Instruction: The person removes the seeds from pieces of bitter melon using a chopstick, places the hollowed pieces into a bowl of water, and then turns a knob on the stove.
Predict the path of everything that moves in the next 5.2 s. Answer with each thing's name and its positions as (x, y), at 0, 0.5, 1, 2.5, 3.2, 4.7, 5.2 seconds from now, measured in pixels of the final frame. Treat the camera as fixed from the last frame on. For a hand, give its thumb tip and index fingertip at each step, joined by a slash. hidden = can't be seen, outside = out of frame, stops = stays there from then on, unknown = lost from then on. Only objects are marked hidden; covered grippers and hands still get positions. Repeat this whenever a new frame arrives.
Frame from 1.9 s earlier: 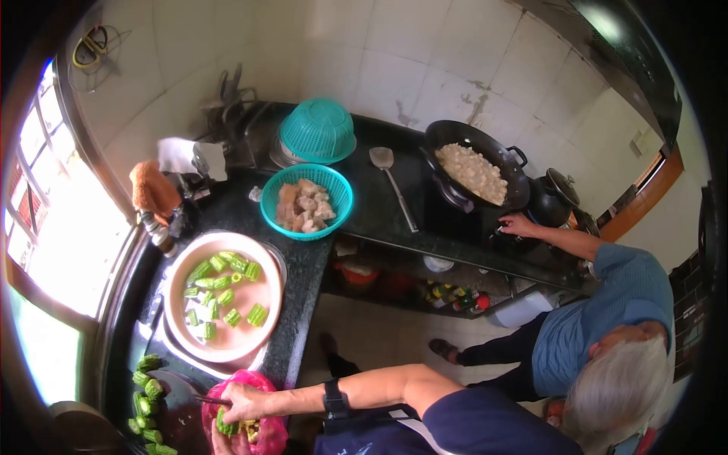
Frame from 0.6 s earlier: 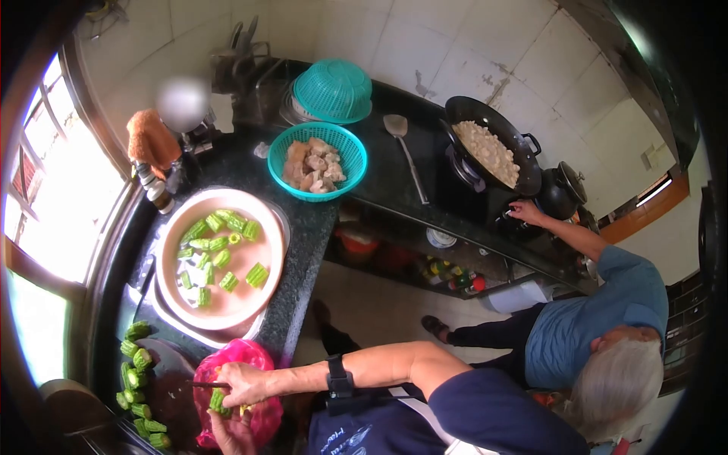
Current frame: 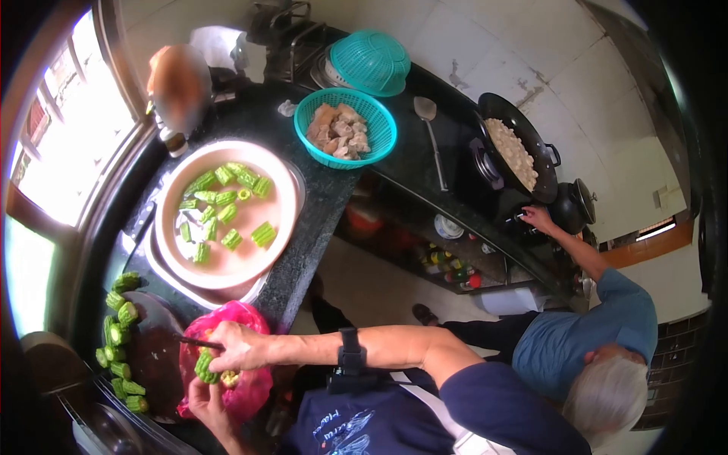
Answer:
pair of brown chopsticks: (207, 344) (212, 333) (234, 243) (272, 335) (286, 349) (262, 359) (278, 352)
bitter melon piece: (207, 366) (209, 355) (251, 238) (258, 223) stops
bitter melon piece: (136, 403) (136, 403) (136, 403) (184, 371) (220, 379) (200, 377) (212, 365)
left hand: (215, 379)/(212, 373) (210, 382)/(206, 376) (190, 379)/(185, 376) (162, 363)/(172, 353) (195, 372)/(200, 365) (179, 365)/(182, 367) (194, 352)/(195, 354)
right hand: (215, 367)/(219, 362) (218, 355)/(220, 347) (230, 263)/(236, 263) (231, 364)/(239, 361) (248, 378)/(251, 371) (236, 378)/(227, 372) (241, 373)/(239, 367)

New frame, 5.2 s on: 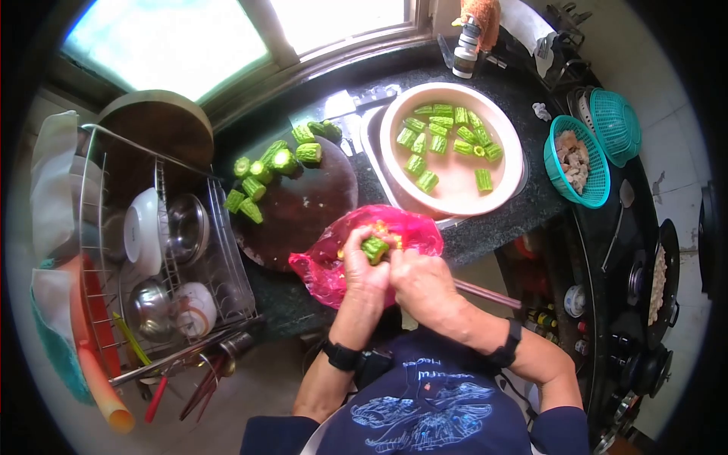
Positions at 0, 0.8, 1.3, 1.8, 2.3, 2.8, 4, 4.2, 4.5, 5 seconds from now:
pair of brown chopsticks: (453, 283) (458, 276) (456, 283) (444, 271) (450, 274) (448, 272) (456, 280) (446, 279) (462, 284) (462, 281)
bitter melon piece: (374, 249) (358, 251) (367, 254) (376, 253) (360, 247) (362, 247) (371, 255) (377, 257) stops
left hand: (369, 227)/(368, 230) (353, 229)/(352, 229) (362, 231)/(360, 232) (367, 222)/(377, 221) (348, 222)/(354, 227) (351, 221)/(356, 225) (363, 233)/(364, 233) (373, 229)/(376, 230) (369, 229)/(377, 231) (358, 230)/(366, 235)
right hand: (403, 275)/(405, 270) (419, 273)/(415, 264) (409, 278)/(409, 272) (396, 271)/(398, 264) (411, 270)/(407, 262) (407, 270)/(406, 261) (408, 276)/(407, 270) (402, 275)/(402, 269) (414, 280)/(415, 276) (421, 276)/(420, 271)

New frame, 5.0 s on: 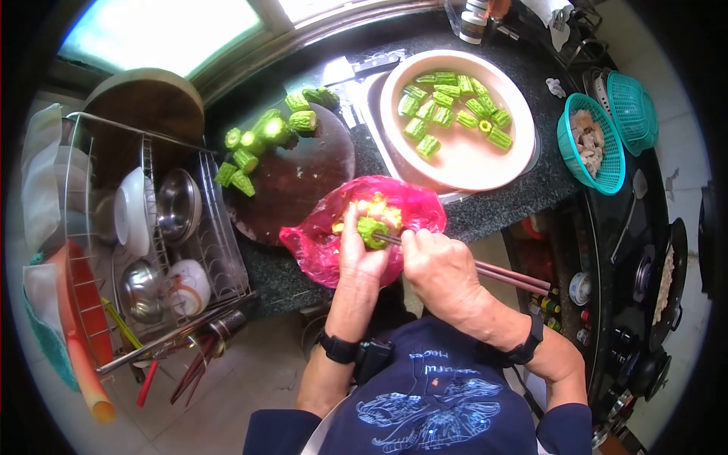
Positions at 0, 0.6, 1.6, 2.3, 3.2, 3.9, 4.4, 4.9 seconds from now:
pair of brown chopsticks: (464, 264) (459, 262) (460, 252) (458, 253) (423, 210) (443, 231) (441, 231) (491, 168)
bitter melon piece: (373, 232) (361, 226) (354, 224) (353, 225) (375, 217) (404, 203) (408, 215) (472, 167)
left hand: (353, 203)/(362, 209) (335, 206)/(357, 205) (331, 203)/(347, 197) (331, 207)/(352, 205) (370, 233)/(370, 231) (359, 228)/(364, 220) (379, 224)/(377, 219) (325, 197)/(315, 193)
right hand: (419, 256)/(418, 251) (406, 253)/(406, 249) (410, 248)/(410, 242) (406, 248)/(411, 245) (404, 219)/(394, 223) (415, 204)/(412, 212) (418, 219)/(422, 226) (474, 167)/(475, 177)

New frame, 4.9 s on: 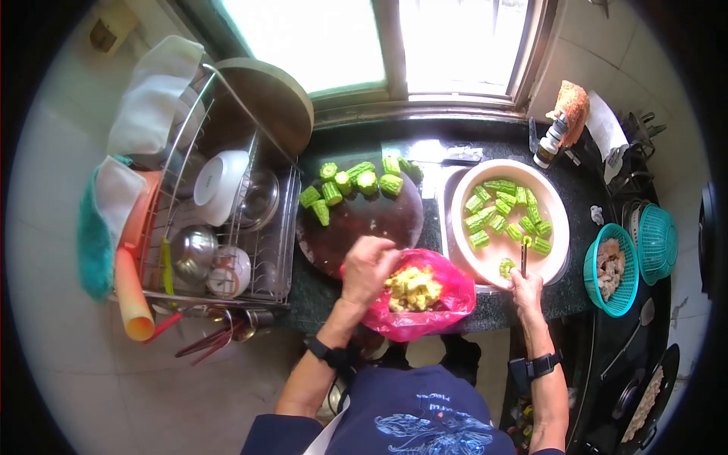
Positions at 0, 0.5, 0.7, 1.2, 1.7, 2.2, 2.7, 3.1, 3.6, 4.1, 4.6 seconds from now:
pair of brown chopsticks: (523, 273) (513, 329) (499, 328) (473, 316) (472, 336) (472, 345) (472, 329) (472, 334) (468, 327) (470, 338) (473, 336)
bitter melon piece: (321, 213) (315, 208) (313, 216) (397, 265) (404, 298) (406, 300) (409, 289) (395, 280) (400, 279) (412, 292) (406, 293)
left hand: (396, 253)/(390, 247) (321, 212)/(301, 207) (319, 216)/(306, 214) (383, 257)/(398, 259) (404, 267)/(408, 270) (407, 268)/(410, 274) (404, 260)/(412, 266) (384, 254)/(394, 261) (391, 251)/(399, 255) (415, 265)/(417, 274) (400, 262)/(408, 271)
right hand: (511, 269)/(508, 278) (490, 299)/(486, 304) (471, 296)/(470, 303) (444, 294)/(441, 279) (438, 323)/(436, 305) (435, 326)/(438, 309) (435, 311)/(434, 292) (433, 313)/(435, 305) (433, 310)/(436, 288) (432, 313)/(435, 305) (434, 317)/(437, 308)

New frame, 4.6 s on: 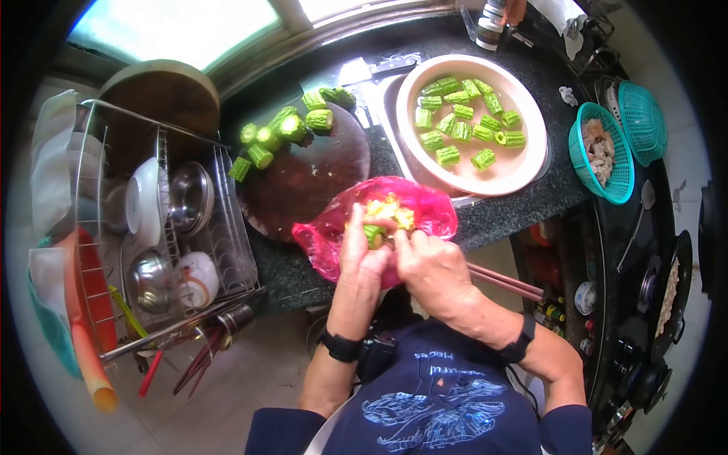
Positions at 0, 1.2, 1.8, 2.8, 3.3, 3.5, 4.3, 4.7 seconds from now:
pair of brown chopsticks: (464, 266) (456, 254) (455, 257) (436, 261) (467, 256) (459, 251) (451, 242) (456, 244)
bitter melon piece: (373, 234) (377, 231) (362, 223) (365, 228) (355, 235) (367, 236) stops
left hand: (352, 202)/(366, 208) (366, 203)/(377, 209) (349, 195)/(353, 195) (346, 201)/(356, 207) (337, 207)/(345, 209) (349, 211)/(364, 214) (364, 205)/(380, 205) (361, 205)/(376, 203)
right hand: (411, 255)/(410, 244) (404, 246)/(404, 238) (414, 247)/(411, 238) (390, 241)/(394, 241) (422, 229)/(429, 235) (418, 237)/(425, 238) (404, 250)/(407, 244) (407, 242)/(412, 236)

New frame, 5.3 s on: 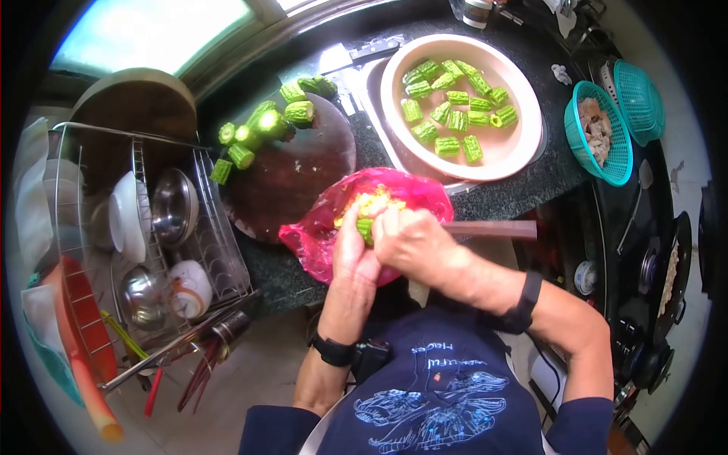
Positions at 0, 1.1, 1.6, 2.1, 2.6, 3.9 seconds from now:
pair of brown chopsticks: (453, 229) (462, 232) (465, 238) (465, 240) (454, 228) hidden
bitter melon piece: (365, 230) (380, 249) (365, 233) (374, 230) (357, 226) (442, 141)
left hand: (360, 199)/(376, 203) (383, 217)/(379, 212) (349, 206)/(368, 202) (364, 202)/(371, 203) (340, 207)/(350, 207) (304, 133)/(299, 97)
right hand: (390, 236)/(392, 232) (403, 230)/(409, 222) (413, 229)/(424, 229) (403, 242)/(404, 235) (403, 230)/(409, 212) (489, 200)/(491, 199)

